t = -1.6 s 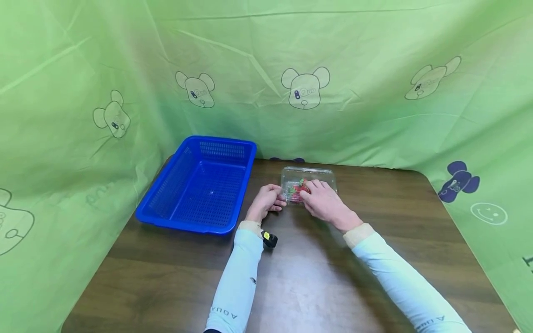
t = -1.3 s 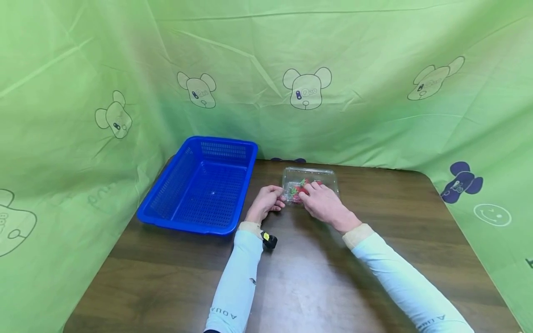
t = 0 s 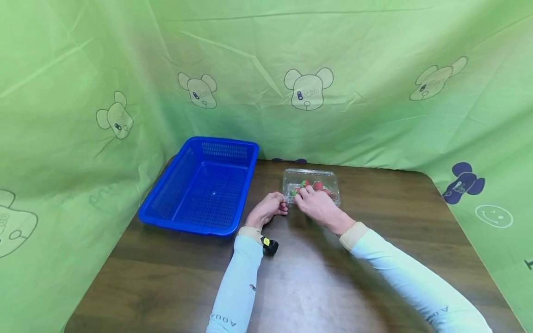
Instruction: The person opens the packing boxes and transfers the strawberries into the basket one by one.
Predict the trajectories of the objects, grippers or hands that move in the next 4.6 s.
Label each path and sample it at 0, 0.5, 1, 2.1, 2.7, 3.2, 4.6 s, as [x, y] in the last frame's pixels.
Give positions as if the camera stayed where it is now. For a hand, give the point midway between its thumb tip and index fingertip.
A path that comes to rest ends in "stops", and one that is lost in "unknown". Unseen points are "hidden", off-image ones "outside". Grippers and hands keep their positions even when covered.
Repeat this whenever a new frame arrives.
left hand: [290, 200] [289, 203] [290, 205] [290, 208] [287, 212] [284, 219] [162, 186]
right hand: [309, 199] [306, 198] [316, 182] [314, 148] [310, 167] [304, 179] [302, 205]

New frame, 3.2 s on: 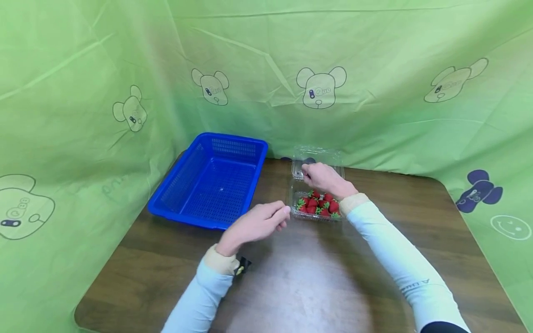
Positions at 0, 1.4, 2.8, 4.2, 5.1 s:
red strawberry: [303, 201] [301, 199] [248, 166] [225, 191] [229, 196]
left hand: [292, 217] [172, 180] [172, 183] stops
right hand: [313, 178] [310, 205] [251, 169] [228, 196] [268, 161]

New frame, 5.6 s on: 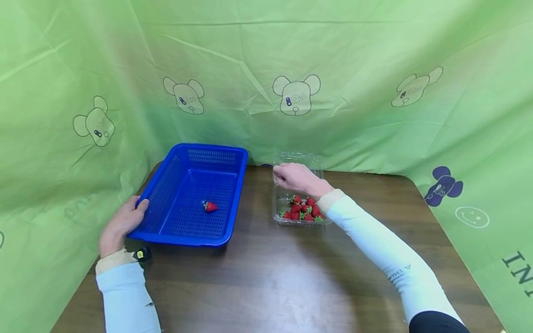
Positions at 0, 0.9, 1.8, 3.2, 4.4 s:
red strawberry: [297, 199] [296, 199] [296, 191] [207, 197] [207, 220]
right hand: [285, 179] [302, 200] [301, 193] [212, 200] [204, 204]

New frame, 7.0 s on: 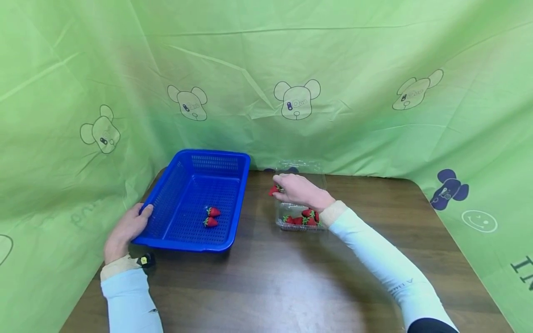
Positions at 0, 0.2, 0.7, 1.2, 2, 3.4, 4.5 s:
red strawberry: [275, 190] [265, 186] [232, 186] [219, 208] [220, 221] stops
red strawberry: [297, 221] [297, 221] hidden hidden hidden [292, 214] [275, 182]
right hand: [283, 193] [271, 189] [238, 190] [222, 209] [217, 204] [294, 218] [279, 185]

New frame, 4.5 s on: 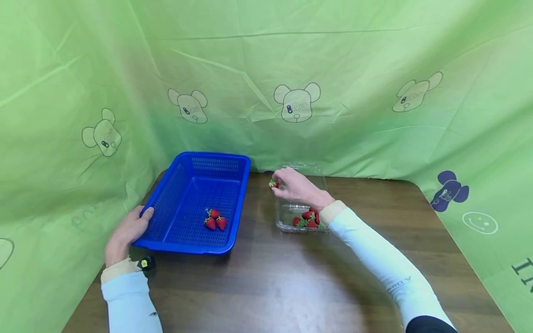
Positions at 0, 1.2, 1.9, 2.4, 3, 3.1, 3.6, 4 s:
red strawberry: [275, 184] [220, 194] [224, 209] [225, 214] stops
right hand: [279, 187] [225, 198] [227, 209] [225, 191] [272, 186] [281, 188] [303, 211] [302, 225]

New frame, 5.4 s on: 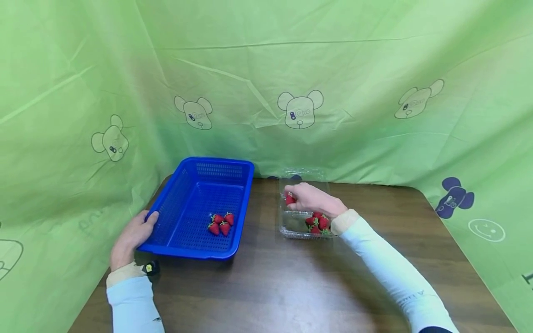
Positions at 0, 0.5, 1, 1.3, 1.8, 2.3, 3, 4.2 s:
red strawberry: [290, 198] [251, 192] [216, 210] [212, 222] [207, 234] [208, 236] stops
right hand: [293, 205] [252, 196] [216, 215] [212, 227] [210, 243] [208, 240] [235, 209] [316, 220]

